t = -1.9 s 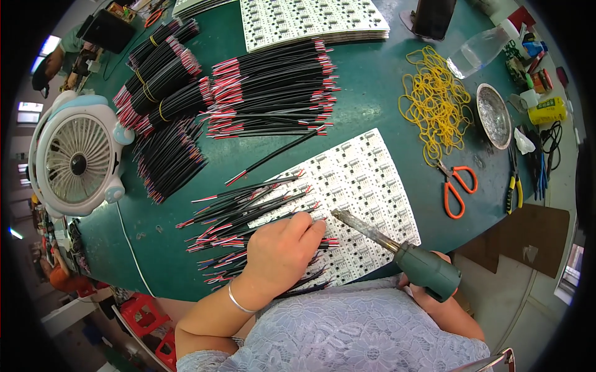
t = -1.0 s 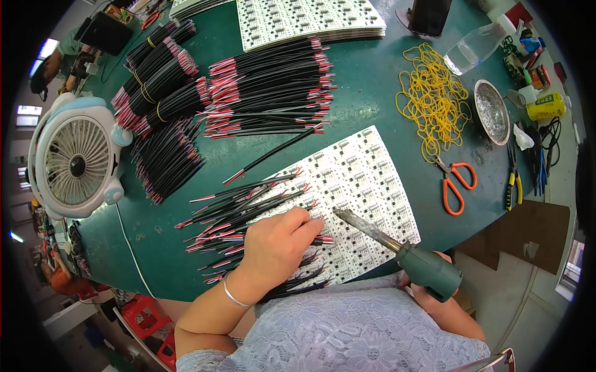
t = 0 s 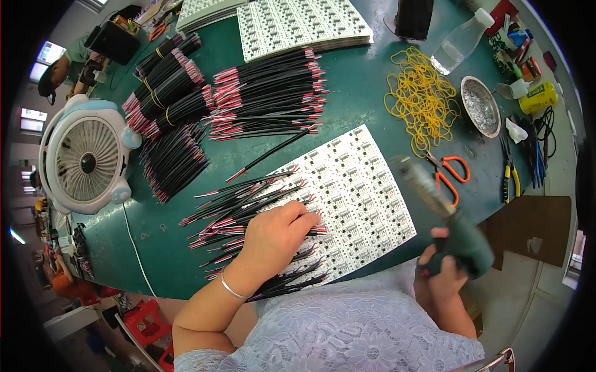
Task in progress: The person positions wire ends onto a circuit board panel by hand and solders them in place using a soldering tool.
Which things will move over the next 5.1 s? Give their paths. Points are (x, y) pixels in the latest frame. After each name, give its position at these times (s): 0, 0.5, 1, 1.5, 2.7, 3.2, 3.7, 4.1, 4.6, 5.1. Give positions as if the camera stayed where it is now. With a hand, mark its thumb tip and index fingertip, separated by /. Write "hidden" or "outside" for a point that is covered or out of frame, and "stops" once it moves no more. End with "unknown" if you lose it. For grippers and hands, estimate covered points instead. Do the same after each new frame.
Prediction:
green soldering gun: (462, 237) (497, 231) (421, 268) (416, 272) (419, 271) (430, 272) (421, 273) (417, 274) (494, 241) (438, 272)
bunch of black wires with red and white ends: (313, 231) (316, 245) (324, 245) (328, 251) (327, 252) (327, 253) (325, 252) (325, 250) (302, 264) (332, 265)
left hand: (300, 229)/(315, 221) (307, 254)/(313, 237) (312, 244)/(320, 234) (316, 248)/(323, 234) (318, 248)/(325, 234) (312, 250)/(326, 233) (312, 244)/(324, 237) (311, 246)/(325, 236) (305, 257)/(312, 247) (317, 261)/(323, 250)
right hand: (446, 255)/(448, 227) (475, 243)/(476, 218) (403, 280)/(402, 261) (397, 282)/(401, 274) (401, 283)/(403, 274) (406, 287)/(404, 277) (404, 289)/(401, 278) (397, 292)/(403, 275) (479, 256)/(475, 228) (417, 293)/(412, 274)

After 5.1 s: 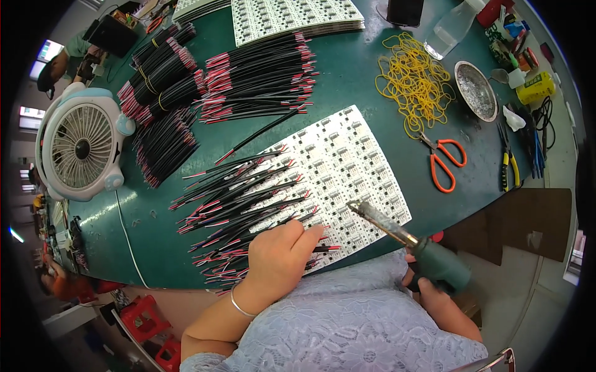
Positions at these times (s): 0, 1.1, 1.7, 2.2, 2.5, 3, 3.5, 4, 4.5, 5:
green soldering gun: (435, 259) (413, 270) (422, 270) (415, 272) (425, 272) (415, 273) (456, 259) (433, 277) (426, 280) (417, 278)
bunch of black wires with red and white ends: (321, 249) (328, 245) (324, 244) (325, 243) (323, 245) (322, 245) (308, 274) (327, 259) (329, 262) (331, 263)
left hand: (306, 245)/(312, 233) (310, 242)/(322, 228) (307, 243)/(320, 231) (308, 241)/(321, 232) (305, 241)/(319, 231) (306, 241)/(322, 233) (310, 258)/(315, 246) (314, 260)/(318, 252) (317, 257)/(327, 242) (318, 255)/(325, 241)
right hand: (413, 281)/(408, 262) (400, 284)/(396, 273) (403, 284)/(400, 274) (400, 286)/(400, 276) (404, 286)/(400, 276) (401, 288)/(399, 276) (440, 281)/(429, 251) (409, 286)/(407, 275) (406, 289)/(400, 285) (402, 294)/(398, 284)

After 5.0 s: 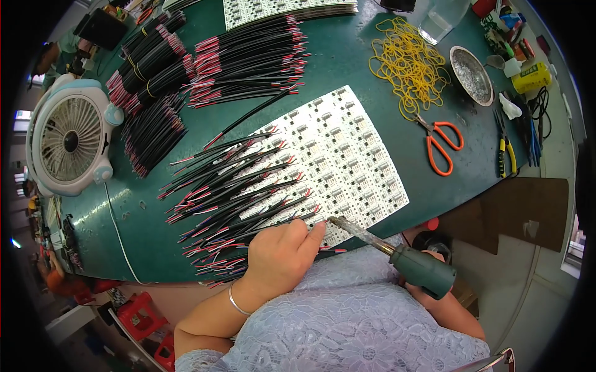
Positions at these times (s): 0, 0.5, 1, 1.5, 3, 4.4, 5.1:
green soldering gun: (416, 266) (423, 270) (417, 270) (424, 273) (437, 269) (425, 277) (434, 277)
bunch of black wires with red and white ends: (327, 250) (325, 250) (325, 251) (323, 248) (324, 243) (322, 239) (322, 236)
left hand: (313, 242)/(320, 228) (313, 241)/(320, 229) (314, 241)/(322, 230) (307, 243)/(322, 231) (317, 254)/(322, 244) (316, 251)/(326, 243) (319, 248)/(326, 243)
right hand: (401, 282)/(397, 272) (405, 281)/(398, 272) (402, 283)/(398, 275) (404, 284)/(399, 276) (412, 287)/(410, 274) (407, 289)/(402, 281) (413, 290)/(411, 282)

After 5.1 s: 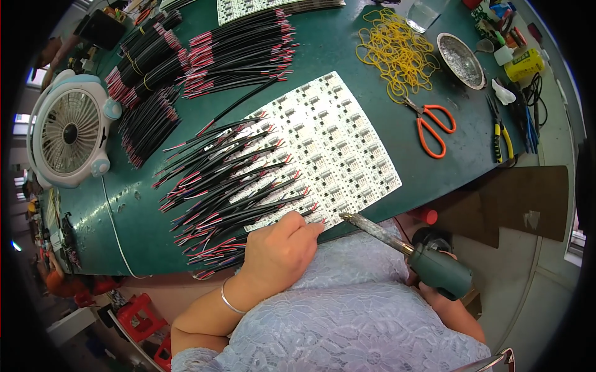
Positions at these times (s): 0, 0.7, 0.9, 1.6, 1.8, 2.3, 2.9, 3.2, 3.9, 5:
green soldering gun: (433, 266) (421, 266) (420, 267) (425, 150) (420, 143) (429, 128) (427, 121) (426, 124) (426, 125) (436, 115)
white circuit board panel: (309, 154) (309, 154) (309, 154) (302, 162) (299, 165) (311, 168) stops
bunch of black wires with red and blue ends: hidden hidden hidden hidden hidden hidden hidden (158, 116) (113, 229) (252, 113)
left hand: (311, 236)/(318, 230) (312, 235)/(320, 229) (312, 237)/(322, 230) (316, 239)/(325, 230) (297, 248)/(308, 232) (269, 100)/(279, 88) (164, 126)/(161, 113) (158, 120)/(155, 113) (81, 358)/(64, 332) (233, 131)/(240, 107)
right hand: (411, 281)/(409, 272) (406, 278)/(403, 267) (406, 281)/(402, 270) (417, 177)/(406, 149) (412, 171)/(402, 146) (428, 149)/(410, 130) (422, 142)/(410, 124) (423, 145)/(409, 126) (421, 145)/(409, 127) (439, 133)/(413, 119)

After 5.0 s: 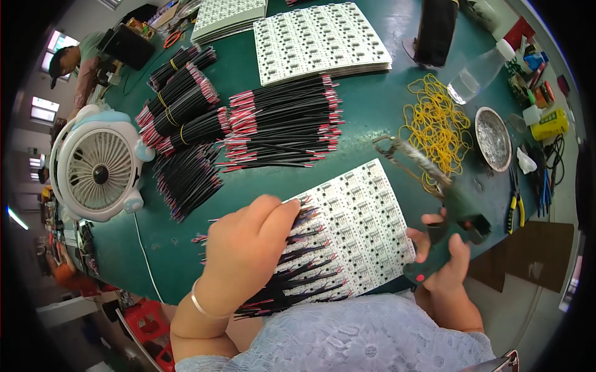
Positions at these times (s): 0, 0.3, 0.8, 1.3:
green soldering gun: (460, 212) (492, 229) (422, 237) (411, 245)
bunch of black wires with red and blue ends: (302, 214) (312, 213) stops
left hand: (284, 228)/(291, 209) (294, 216)/(308, 199) (296, 215)/(308, 198) (299, 215)/(308, 200)
right hand: (458, 232)/(439, 209) (471, 241)/(487, 207) (406, 254)/(399, 237) (394, 267)/(388, 255)

